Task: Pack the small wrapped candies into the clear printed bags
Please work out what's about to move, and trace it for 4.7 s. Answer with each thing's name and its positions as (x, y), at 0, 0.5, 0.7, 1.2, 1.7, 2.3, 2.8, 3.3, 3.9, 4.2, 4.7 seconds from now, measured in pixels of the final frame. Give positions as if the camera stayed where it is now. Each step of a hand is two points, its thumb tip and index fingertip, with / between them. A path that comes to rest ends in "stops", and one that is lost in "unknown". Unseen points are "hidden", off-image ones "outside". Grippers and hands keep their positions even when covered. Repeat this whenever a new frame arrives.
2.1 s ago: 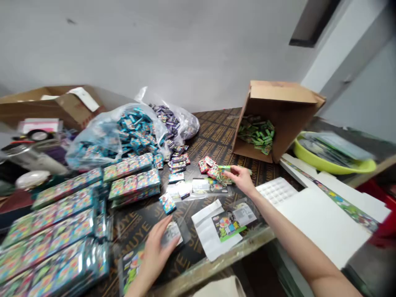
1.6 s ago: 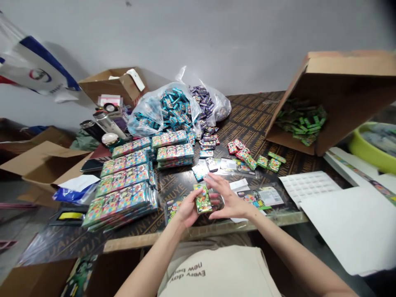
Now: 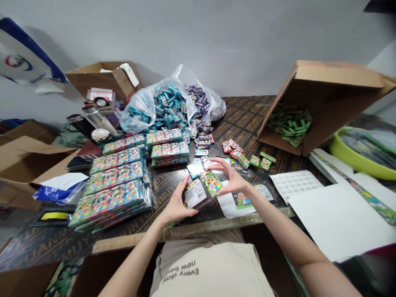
clear printed candy bag: (193, 196) (192, 194) (193, 187) (199, 200) (202, 199) (206, 199) (206, 198) (204, 199) (203, 201) (202, 200) (197, 197)
green candy pack: (212, 183) (208, 181) (194, 172) (199, 183) hidden hidden hidden hidden hidden hidden hidden
left hand: (197, 209)/(191, 176) (198, 206)/(191, 174) (200, 194)/(186, 171) (191, 180)/(194, 178) (197, 181)/(195, 179) (197, 186)/(204, 184) (199, 185)/(207, 182) (198, 184)/(201, 187) (202, 185)/(200, 187) (196, 186)/(202, 179) (189, 185)/(193, 175)
right hand: (218, 198)/(211, 161) (211, 200)/(205, 162) (208, 180)/(216, 155) (209, 175)/(211, 164) (209, 179)/(206, 177) (226, 175)/(221, 167) (237, 180)/(236, 182) (221, 173)/(221, 175) (202, 184)/(205, 183) (212, 166)/(209, 162) (228, 168)/(229, 170)

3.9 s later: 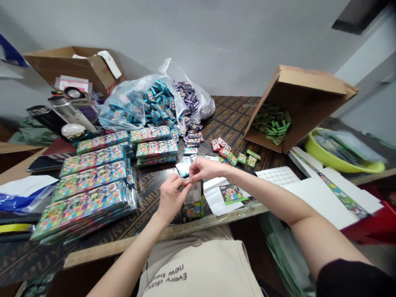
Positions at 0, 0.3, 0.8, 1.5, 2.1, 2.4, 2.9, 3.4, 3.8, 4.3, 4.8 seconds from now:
clear printed candy bag: (192, 200) (191, 199) (185, 198) (178, 197) (176, 198) (177, 201) (172, 198) (192, 198) (193, 199) stops
left hand: (190, 184)/(189, 186) (185, 186)/(191, 178) (177, 184)/(182, 174) (169, 186)/(170, 169) (167, 204)/(165, 202) (194, 190)/(191, 170) (189, 175)/(188, 168) (187, 176)/(187, 174) (190, 183)/(190, 182) (189, 187)/(193, 189) (196, 192)/(191, 189)
right hand: (191, 183)/(194, 182) (201, 164)/(198, 160) (217, 166)/(218, 168) (280, 195)/(282, 186) (217, 181)/(215, 180) (216, 181)/(217, 181) (217, 180)/(216, 180) (213, 174)/(213, 165) (200, 178)/(200, 165) (209, 174)/(205, 167) (190, 184)/(196, 185)

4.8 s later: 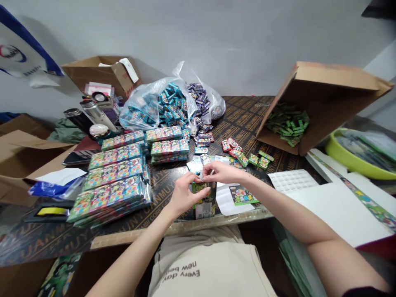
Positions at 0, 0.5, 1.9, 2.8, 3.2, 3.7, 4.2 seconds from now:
clear printed candy bag: (204, 199) (204, 197) (169, 143) stops
clear printed candy bag: (246, 195) (246, 195) (253, 168) (253, 195) stops
white sticker backing sheet: (228, 200) (228, 200) (240, 188) hidden hidden hidden hidden
left hand: (207, 189)/(202, 186) (203, 194)/(201, 186) (222, 187)/(232, 180) (207, 181)/(203, 170) (207, 179)/(205, 166) (210, 190)/(210, 181) (196, 179)/(203, 181)
right hand: (202, 181)/(207, 182) (209, 174)/(209, 168) (267, 183)/(260, 168) (363, 247)/outside (235, 175)/(230, 161) (243, 174)/(236, 165) (245, 169)/(234, 165)

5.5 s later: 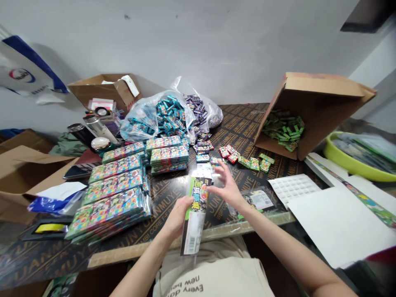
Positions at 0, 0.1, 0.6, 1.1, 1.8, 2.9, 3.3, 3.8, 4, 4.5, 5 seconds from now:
clear printed candy bag: (196, 214) (198, 215) (198, 191) (205, 200) (207, 207) (207, 208) (198, 201) (179, 203) (179, 203) (185, 206) (196, 194)
blue candy pack: (212, 177) (212, 177) (212, 177) (212, 177) (212, 177) (212, 177) (212, 177) (202, 171) (199, 182) (214, 190) (216, 184)
left hand: (197, 199)/(203, 201) (197, 200)/(201, 206) (195, 199)/(194, 195) (195, 185)/(203, 184) (203, 191)/(203, 187) (203, 199)/(203, 199) (184, 187)/(183, 187) (194, 191)/(193, 190) (202, 188)/(204, 188) (190, 220)/(197, 193) (200, 209)/(196, 179)
right hand: (208, 190)/(211, 170) (206, 188)/(205, 181) (204, 209)/(200, 195) (218, 175)/(208, 179) (214, 187)/(210, 185) (216, 195)/(211, 192) (209, 204)/(208, 187) (204, 186)/(201, 162) (205, 202)/(207, 168) (217, 206)/(214, 182) (216, 202)/(218, 177)

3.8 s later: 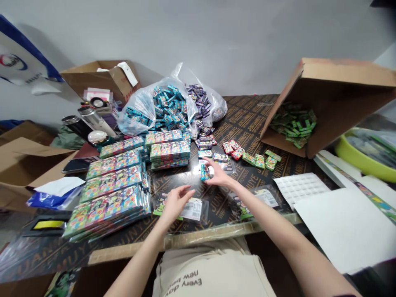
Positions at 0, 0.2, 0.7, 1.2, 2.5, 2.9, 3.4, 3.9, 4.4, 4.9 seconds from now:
clear printed candy bag: (183, 207) (183, 207) (185, 207) (198, 195) (197, 195) (201, 197) (199, 191) (192, 196) (197, 197) (202, 195)
blue candy pack: (205, 172) (203, 188) (217, 195) (218, 191) hidden hidden hidden hidden hidden hidden
purple candy pack: (220, 158) (220, 158) (220, 158) (220, 158) (225, 187) (222, 195) hidden hidden hidden hidden
red candy pack: (238, 153) (238, 153) (238, 153) (238, 153) (238, 153) (238, 153) (238, 153) (227, 177) (227, 187) (220, 191)
left hand: (195, 191)/(195, 189) (205, 189)/(206, 188) (190, 220)/(199, 192) (201, 209)/(198, 177) (207, 209)/(206, 183) (206, 210)/(205, 179) (205, 203)/(205, 177) (216, 178)/(222, 183) (215, 201)/(210, 182) (206, 205)/(202, 177)
right hand: (206, 184)/(204, 159) (207, 203)/(210, 167) (219, 207)/(217, 182) (219, 203)/(222, 177) (223, 199)/(222, 174) (221, 210)/(215, 182) (230, 160)/(238, 144) (230, 189)/(231, 160) (229, 198)/(228, 174) (224, 204)/(228, 173)

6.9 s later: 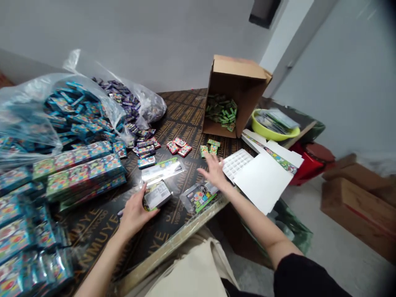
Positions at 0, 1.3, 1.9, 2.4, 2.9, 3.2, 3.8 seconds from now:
clear printed candy bag: (148, 199) (136, 196) stops
clear printed candy bag: (202, 195) (202, 195) (202, 195) (202, 195) (208, 192) (208, 180) (203, 189)
white sticker sheet: (237, 163) (173, 185) (174, 184) (185, 212) (181, 211) (175, 211) (198, 198)
left hand: (156, 207)/(145, 183) (164, 221)/(144, 196) (159, 210)/(157, 205) (164, 204)/(160, 207) (169, 194)/(164, 198) (162, 193)/(157, 198) (181, 185)/(181, 185)
right hand: (200, 174)/(205, 157) (184, 208)/(182, 193) (182, 201)/(183, 196) (182, 193)/(187, 196) (203, 190)/(201, 176) (214, 171)/(215, 168) (200, 177)/(202, 176)

